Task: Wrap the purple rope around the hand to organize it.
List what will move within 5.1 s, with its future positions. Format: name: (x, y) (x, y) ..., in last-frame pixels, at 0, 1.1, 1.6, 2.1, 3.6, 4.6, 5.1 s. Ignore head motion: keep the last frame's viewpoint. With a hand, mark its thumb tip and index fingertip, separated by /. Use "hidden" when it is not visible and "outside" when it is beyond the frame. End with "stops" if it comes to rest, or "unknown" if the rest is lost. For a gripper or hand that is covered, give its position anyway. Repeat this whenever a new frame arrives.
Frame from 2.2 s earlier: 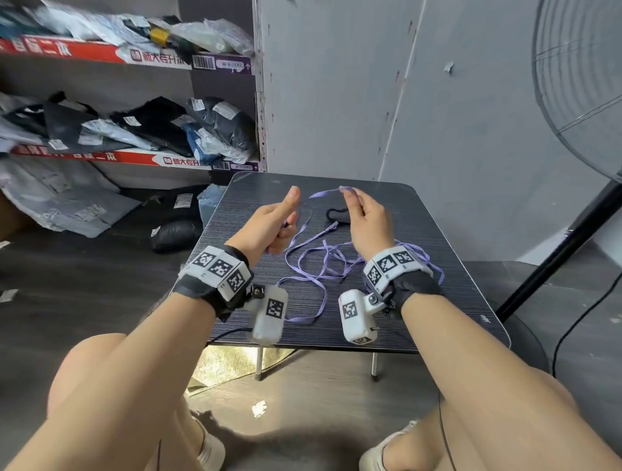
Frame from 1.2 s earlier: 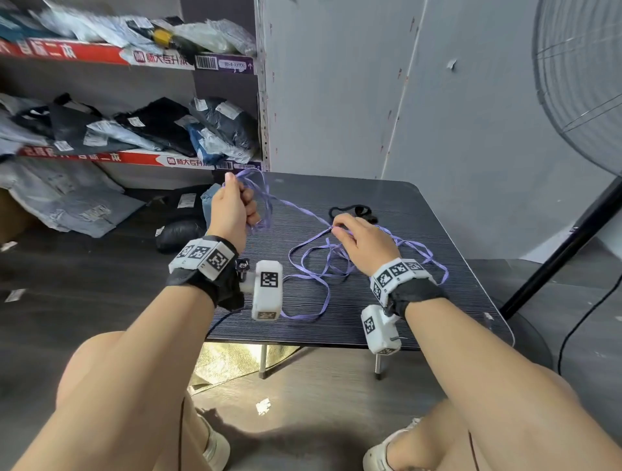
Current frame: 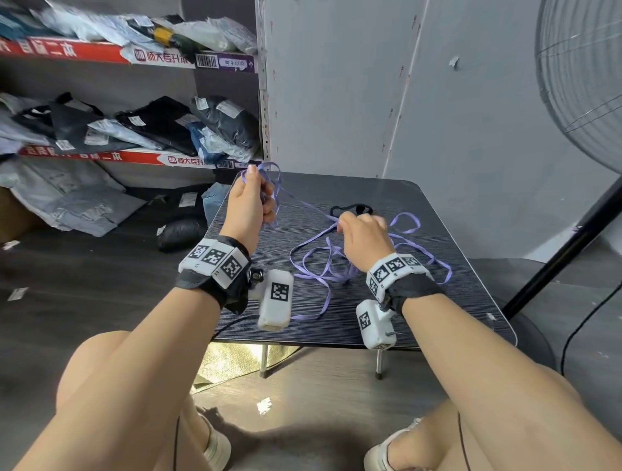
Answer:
purple rope: (327, 249) (316, 253) (322, 254) (329, 254) (330, 251) (330, 250) (340, 252)
left hand: (251, 165)/(263, 187) (296, 187)/(299, 198) (314, 214)/(309, 226) (323, 229)/(302, 237) (251, 209)/(244, 222) (277, 208)/(274, 226) (301, 189)/(288, 209)
right hand: (348, 223)/(343, 232) (317, 241)/(305, 241) (326, 234)/(326, 231) (346, 229)/(350, 230) (363, 234)/(342, 212) (367, 202)/(366, 203) (381, 153)/(375, 157)

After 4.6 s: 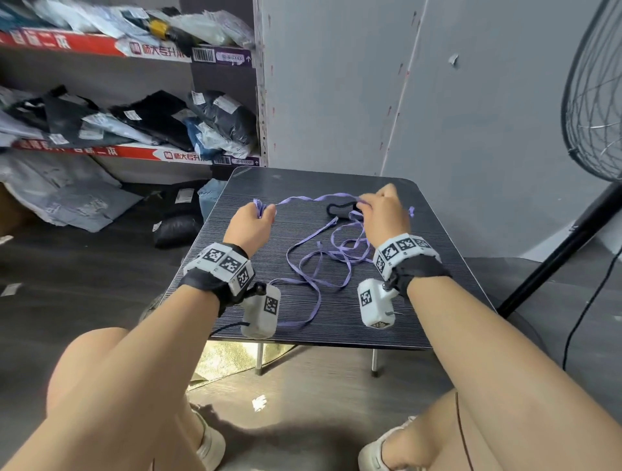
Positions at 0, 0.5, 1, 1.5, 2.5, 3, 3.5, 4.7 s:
purple rope: (326, 248) (335, 250) (339, 255) (339, 252) (315, 247) (315, 247) (323, 254) (315, 249)
left hand: (272, 205)/(269, 223) (297, 186)/(283, 206) (316, 128)/(301, 165) (309, 128)/(297, 170) (310, 195)/(304, 197) (308, 229)/(300, 221) (300, 226)/(277, 232) (312, 213)/(305, 224)
right hand: (364, 199)/(363, 201) (378, 150)/(372, 154) (380, 172)/(375, 176) (356, 190)/(352, 193) (321, 235)/(312, 221) (327, 244)/(326, 237) (361, 236)/(351, 237) (306, 228)/(317, 219)

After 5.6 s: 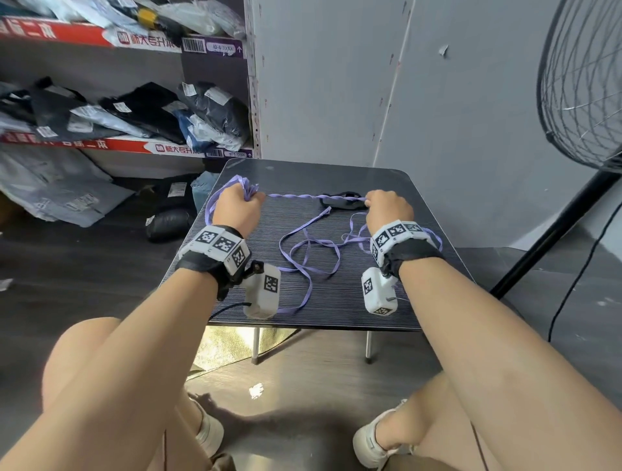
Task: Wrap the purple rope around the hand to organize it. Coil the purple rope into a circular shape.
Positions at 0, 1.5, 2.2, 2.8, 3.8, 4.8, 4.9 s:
purple rope: (316, 238) (316, 229) (316, 231) (322, 229) (348, 220) (322, 234) (319, 233)
left hand: (258, 190)/(253, 200) (275, 181)/(267, 196) (271, 186)/(267, 199) (282, 176)/(278, 191) (288, 65)/(293, 87) (317, 196)/(293, 207) (320, 191)/(300, 207)
right hand: (381, 209)/(372, 208) (322, 194)/(346, 209) (329, 196)/(333, 201) (361, 163)/(355, 166) (421, 41)/(405, 48) (361, 142)/(354, 149) (352, 140)/(346, 148)

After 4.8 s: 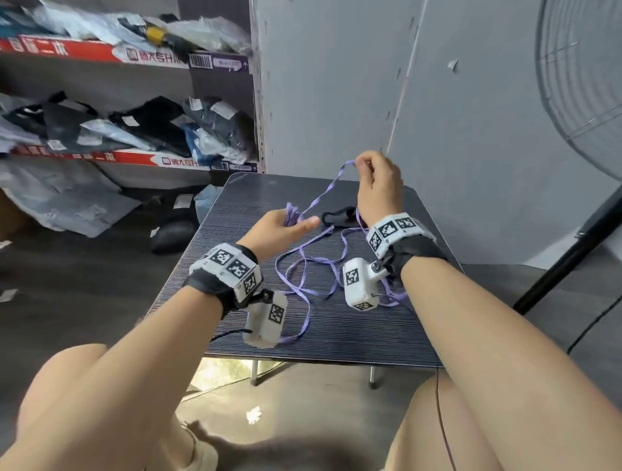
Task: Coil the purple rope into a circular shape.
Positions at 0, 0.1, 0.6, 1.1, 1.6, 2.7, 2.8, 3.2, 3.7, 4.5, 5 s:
purple rope: (321, 259) (317, 258) (307, 256) (305, 258) (297, 256) (309, 259) (299, 263) (302, 256) (301, 252) (314, 236) (295, 228)
left hand: (316, 219)/(290, 231) (318, 215)/(297, 231) (274, 174)/(278, 196) (278, 185)/(274, 197) (297, 194)/(290, 207) (277, 246)/(268, 265) (275, 244)/(269, 264) (264, 249)/(253, 257) (306, 240)/(292, 256) (290, 208)/(269, 228) (287, 192)/(271, 214)
right hand: (363, 163)/(356, 170) (353, 160)/(347, 168) (316, 237)/(299, 222) (334, 247)/(301, 228) (291, 245)/(293, 238) (335, 258)/(343, 228) (309, 263)/(311, 246) (321, 301)/(311, 296) (304, 256)/(301, 239) (335, 204)/(330, 218) (302, 240)/(302, 244)

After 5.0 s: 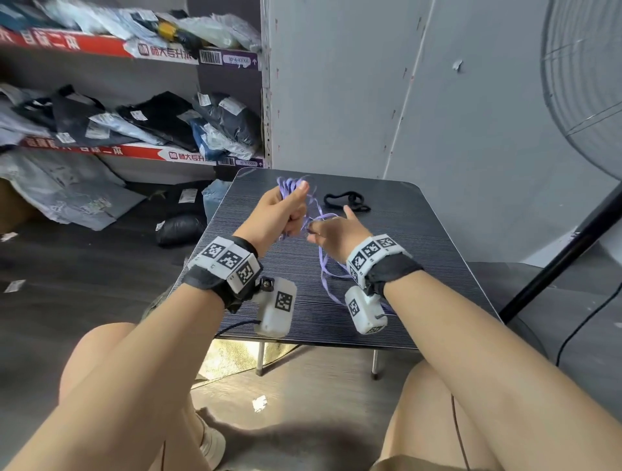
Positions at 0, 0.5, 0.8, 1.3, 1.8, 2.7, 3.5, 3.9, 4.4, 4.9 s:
purple rope: (309, 218) (317, 221) (313, 211) (304, 219) (308, 220) (306, 216) (326, 248) (327, 247) (334, 249) (338, 246)
left hand: (305, 183)/(290, 204) (262, 168)/(263, 184) (274, 177)/(272, 189) (273, 171)/(272, 183) (280, 173)/(276, 188) (314, 202)/(305, 209) (335, 237)/(306, 250) (332, 237)/(324, 247) (344, 229)/(319, 241) (345, 230)/(314, 241)
right hand: (314, 231)/(314, 235) (323, 252)/(313, 230) (308, 249)/(325, 256) (332, 233)/(316, 223) (332, 206)/(321, 205) (303, 237)/(320, 230) (318, 256)/(320, 249) (327, 235)/(334, 239) (330, 242)/(332, 245) (334, 235)/(341, 246)

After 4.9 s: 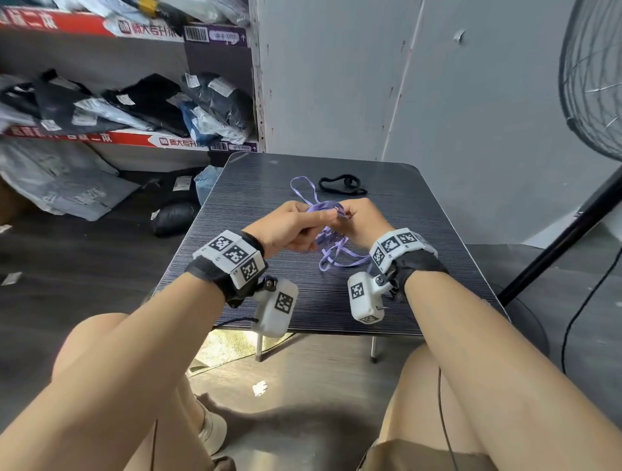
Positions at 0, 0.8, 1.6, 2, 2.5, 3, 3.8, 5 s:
purple rope: (330, 231) (342, 229) (324, 221) (311, 212) (321, 218) (297, 196) (292, 191) (318, 224)
left hand: (337, 214)/(304, 226) (346, 197)/(332, 238) (255, 160)/(263, 185) (277, 157)/(281, 189) (310, 176)/(283, 214) (235, 132)/(258, 172) (297, 172)/(295, 185) (325, 182)/(336, 231)
right hand: (327, 220)/(335, 231) (331, 232)/(338, 247) (383, 229)/(372, 234) (337, 211)/(333, 210) (352, 169)/(342, 176) (344, 227)/(333, 220) (310, 227)/(306, 220) (312, 249)/(301, 204)

